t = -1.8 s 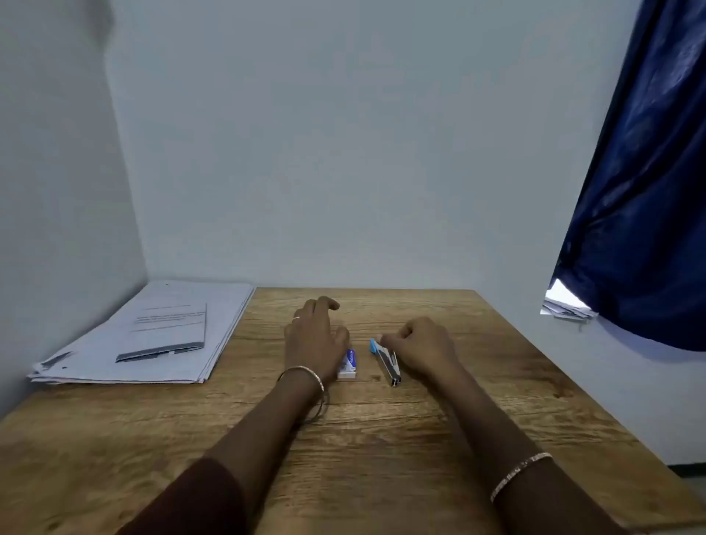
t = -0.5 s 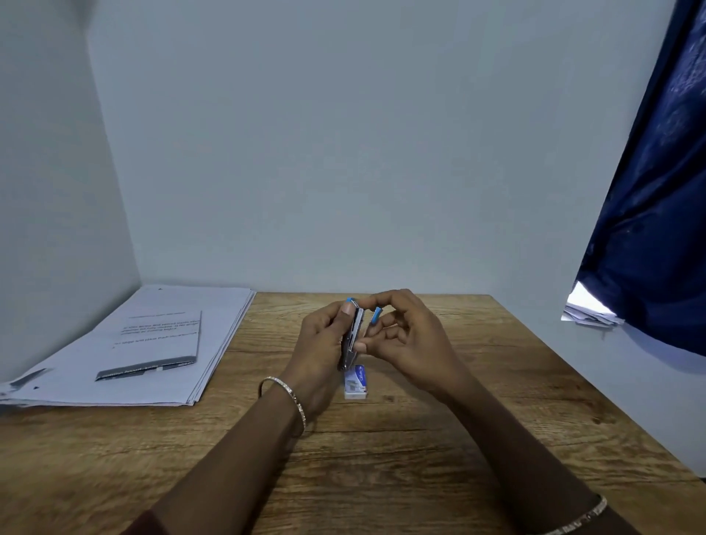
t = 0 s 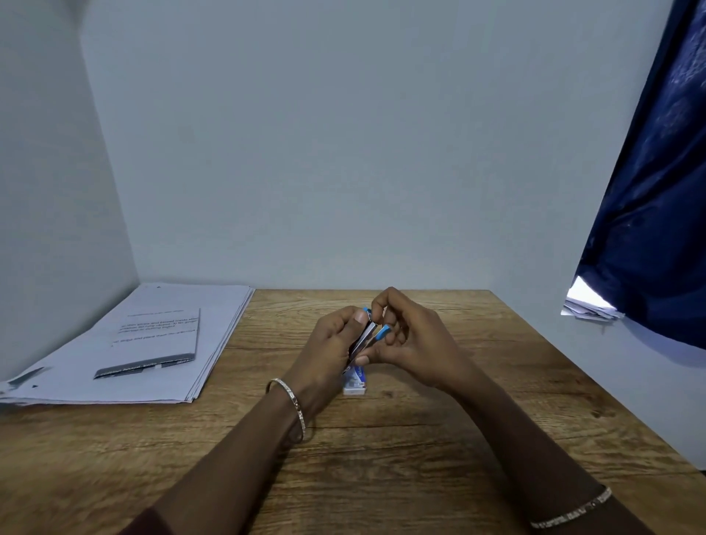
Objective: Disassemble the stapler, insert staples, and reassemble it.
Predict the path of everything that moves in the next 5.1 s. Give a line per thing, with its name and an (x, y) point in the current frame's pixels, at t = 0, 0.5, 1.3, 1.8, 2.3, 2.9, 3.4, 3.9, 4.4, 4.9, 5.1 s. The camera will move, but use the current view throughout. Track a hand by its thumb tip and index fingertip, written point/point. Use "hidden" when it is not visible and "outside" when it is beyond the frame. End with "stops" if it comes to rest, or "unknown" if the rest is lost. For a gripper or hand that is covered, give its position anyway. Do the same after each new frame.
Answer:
blue and silver stapler: (365, 336) (369, 336) (360, 329) (389, 323) (397, 363) (367, 347) (350, 368) (352, 378) (341, 372) stops
left hand: (364, 311)/(384, 329) (367, 308)/(387, 331) (350, 294)/(371, 301) (340, 292)/(357, 302) (369, 291)/(378, 319) (348, 282)/(358, 301) (327, 281)/(381, 302) (335, 293)/(384, 307) (315, 295)/(342, 306) (312, 292)/(340, 298) (334, 285)/(354, 303)
right hand: (355, 361)/(375, 323) (356, 363)/(379, 325) (362, 310)/(358, 311) (409, 286)/(398, 285) (381, 294)/(370, 296) (349, 320)/(346, 315) (342, 326)/(333, 310) (341, 327)/(338, 326) (339, 346)/(338, 338) (325, 337)/(333, 339) (349, 315)/(339, 315)

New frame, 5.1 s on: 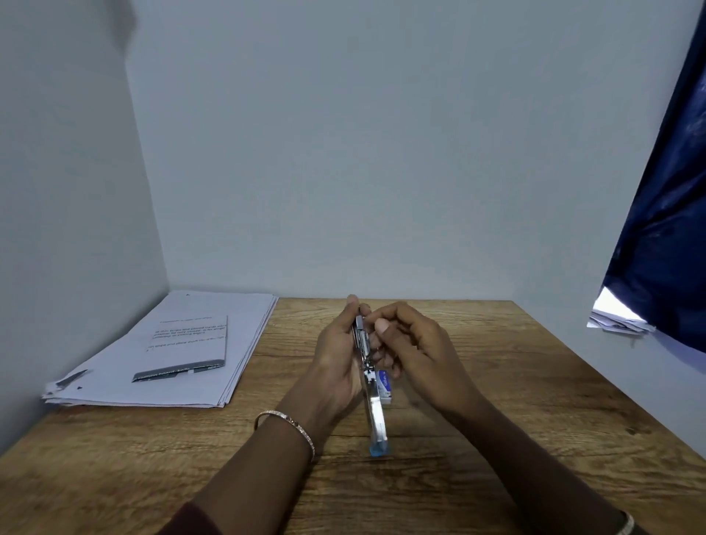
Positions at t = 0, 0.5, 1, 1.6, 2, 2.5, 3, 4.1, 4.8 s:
blue and silver stapler: (370, 383) (371, 385) (376, 393) (375, 401) (373, 406) (374, 404) (367, 391) (336, 386) (351, 386)
small blue staple box: (384, 387) (384, 387) (384, 387) (384, 387) (384, 387) (384, 387) (384, 387) (384, 381) (392, 328)
short strip of staples: hidden hidden hidden hidden (377, 360) (379, 369) (412, 339) hidden (425, 376)
left hand: (361, 295)/(381, 313) (371, 293)/(401, 310) (366, 307)/(408, 323) (373, 315)/(385, 335) (378, 322)/(402, 340) (377, 319)/(390, 333) (347, 312)/(365, 330) (360, 332)/(359, 336) (380, 323)/(371, 327)
right hand: (378, 325)/(368, 324) (369, 344)/(372, 326) (375, 345)/(369, 335) (377, 364)/(374, 355) (380, 371)/(376, 357) (376, 373)/(383, 366) (413, 339)/(418, 323) (370, 399)/(371, 355) (389, 340)/(387, 300)

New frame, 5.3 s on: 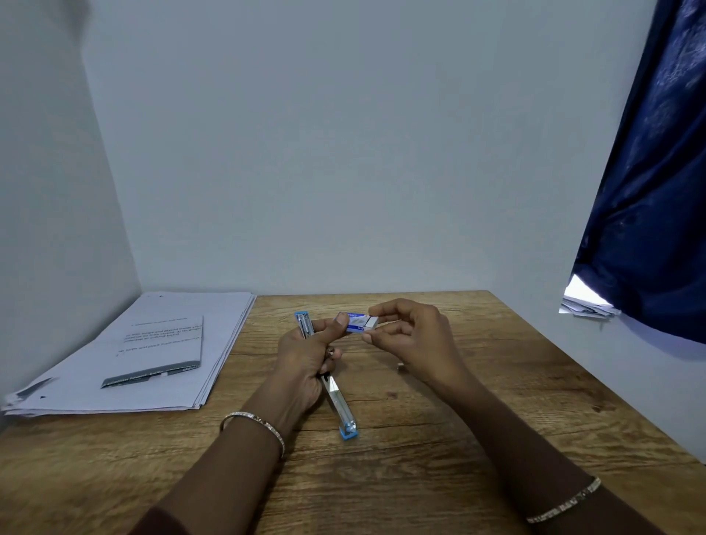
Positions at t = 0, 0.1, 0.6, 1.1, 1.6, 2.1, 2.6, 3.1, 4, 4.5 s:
blue and silver stapler: (328, 378) (327, 377) (329, 378) (334, 382) (330, 384) (327, 381) (332, 383) (319, 390) (347, 383) (357, 387)
small blue staple box: (360, 322) (357, 320) (350, 318) (357, 328) (357, 333) (352, 327) (354, 324) (369, 344) (371, 371) (371, 371)
short strip of staples: hidden hidden hidden (374, 329) (376, 321) (384, 339) (367, 349) (362, 342) (352, 328) (352, 338)
left hand: (349, 318)/(340, 325) (346, 316)/(340, 324) (341, 312)/(334, 321) (350, 319)/(342, 330) (344, 326)/(334, 332) (338, 322)/(334, 316) (350, 323)/(336, 321) (361, 342)/(351, 347) (336, 311)/(356, 330) (344, 309)/(358, 328)
right hand: (364, 337)/(372, 314) (366, 335)/(373, 313) (372, 322)/(373, 315) (377, 329)/(375, 330) (386, 314)/(385, 322) (388, 330)/(381, 316) (374, 348)/(372, 313) (387, 350)/(379, 329) (358, 334)/(356, 321) (358, 343)/(356, 331)

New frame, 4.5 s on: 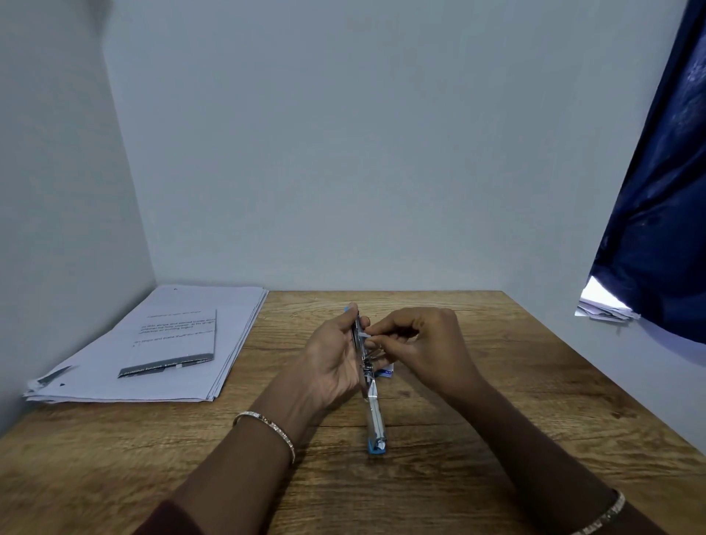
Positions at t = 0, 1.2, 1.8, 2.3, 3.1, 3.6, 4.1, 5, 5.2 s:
blue and silver stapler: (370, 385) (377, 392) (373, 392) (367, 389) (367, 382) (372, 384) (361, 367) (369, 311) (373, 310)
short strip of staples: (365, 335) (375, 352) (376, 352) (364, 347) hidden hidden hidden hidden hidden
left hand: (357, 306)/(371, 326) (369, 319)/(403, 339) (365, 330)/(407, 346) (358, 329)/(373, 340) (349, 318)/(380, 326) (358, 314)/(390, 331) (337, 304)/(358, 311) (394, 292)/(397, 299) (393, 302)/(402, 294)
right hand: (371, 341)/(369, 328) (374, 352)/(372, 345) (374, 350)/(373, 348) (381, 355)/(356, 344) (361, 340)/(357, 337) (364, 337)/(358, 324) (373, 357)/(358, 325) (366, 327)/(355, 309) (371, 324)/(359, 306)

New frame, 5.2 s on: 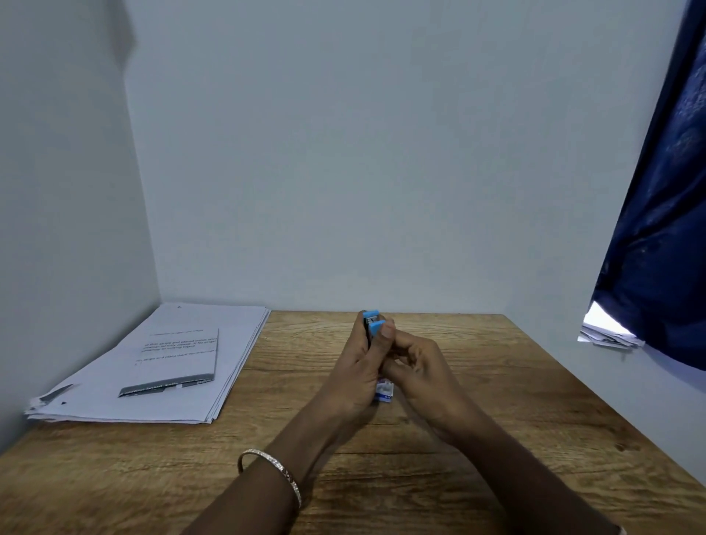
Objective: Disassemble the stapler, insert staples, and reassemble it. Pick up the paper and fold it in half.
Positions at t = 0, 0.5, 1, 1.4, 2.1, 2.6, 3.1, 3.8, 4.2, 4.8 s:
blue and silver stapler: (374, 334) (383, 358) (375, 394) (350, 401) (344, 413) (352, 444) stops
printed paper: (174, 361) (174, 361) (174, 361) (183, 357) (251, 327) (258, 346) (359, 495) outside outside (343, 530)
left hand: (394, 327)/(403, 319) (339, 311)/(338, 325) (180, 365)/(123, 372) (184, 369)/(152, 371) (233, 336)/(240, 340) (243, 370)/(248, 362) (299, 518)/(305, 490) (314, 534)/outside (310, 508)/outside (307, 490)/outside
right hand: (372, 348)/(360, 330) (374, 354)/(360, 343) (355, 385)/(346, 370) (335, 416)/(348, 409) (324, 424)/(324, 392) (358, 394)/(352, 387) (378, 491)/(378, 457) (390, 531)/outside (381, 515)/outside (371, 472)/(403, 521)

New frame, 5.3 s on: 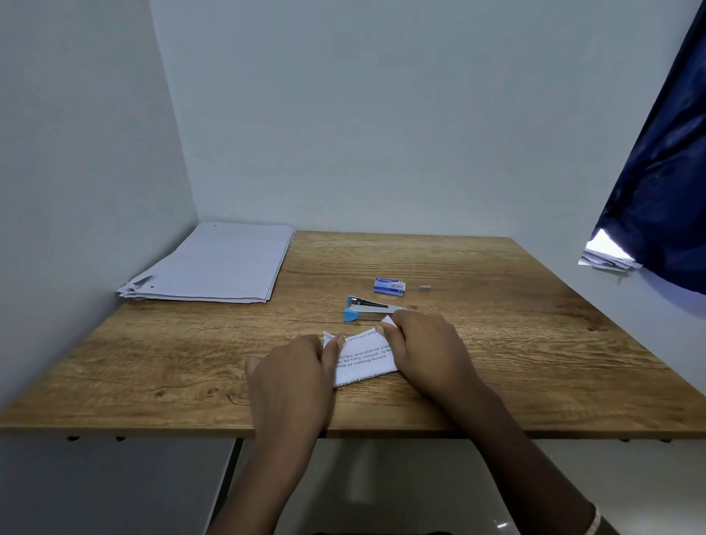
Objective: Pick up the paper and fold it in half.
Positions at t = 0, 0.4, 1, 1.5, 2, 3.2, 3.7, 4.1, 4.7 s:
printed paper: (363, 354) (365, 359) (360, 363) (362, 365) (356, 366) (351, 360) (350, 360) (352, 353) (354, 255)
left hand: (336, 326)/(318, 368) (334, 332)/(316, 366) (343, 346)/(314, 349) (348, 371)/(345, 359) (337, 391)/(326, 379) (327, 386)/(326, 353) (328, 380)/(319, 347) (327, 379)/(304, 350) (330, 251)/(340, 260)
right hand: (379, 316)/(390, 333) (380, 325)/(403, 328) (377, 326)/(397, 320) (374, 335)/(381, 329) (360, 333)/(376, 324) (385, 395)/(373, 378) (373, 353)/(381, 339) (370, 352)/(377, 344) (372, 264)/(379, 263)

